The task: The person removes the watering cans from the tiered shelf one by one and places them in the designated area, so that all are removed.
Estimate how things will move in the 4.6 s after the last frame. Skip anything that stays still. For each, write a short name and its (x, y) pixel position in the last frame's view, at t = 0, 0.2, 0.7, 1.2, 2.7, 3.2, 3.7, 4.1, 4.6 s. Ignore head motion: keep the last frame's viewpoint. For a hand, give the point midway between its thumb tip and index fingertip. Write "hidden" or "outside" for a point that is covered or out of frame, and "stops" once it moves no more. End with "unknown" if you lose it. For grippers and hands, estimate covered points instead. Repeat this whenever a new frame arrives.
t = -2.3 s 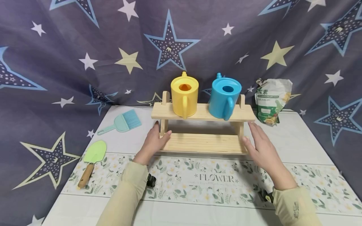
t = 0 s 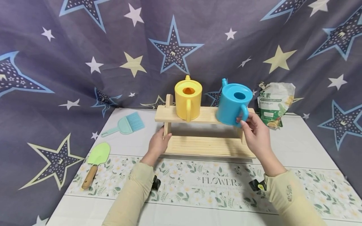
blue watering can: (234, 105) (239, 106) (255, 109) (271, 115) (280, 138) (275, 142) stops
right hand: (236, 118) (242, 119) (259, 125) (274, 132) (282, 151) (277, 154) (282, 154) (277, 140) (240, 128)

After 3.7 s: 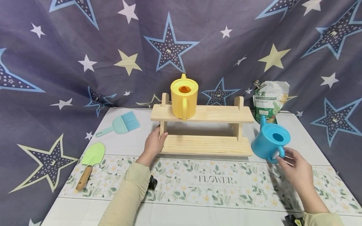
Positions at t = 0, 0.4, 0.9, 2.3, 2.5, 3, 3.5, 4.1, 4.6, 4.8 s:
yellow watering can: (184, 99) (184, 99) (184, 99) (184, 99) (184, 99) (184, 106) (199, 112) (225, 118) (262, 119) (280, 120)
right hand: (276, 151) (272, 137) (236, 127) (182, 116) (181, 115) (187, 119) (203, 126) (232, 133) (269, 135) (288, 136)

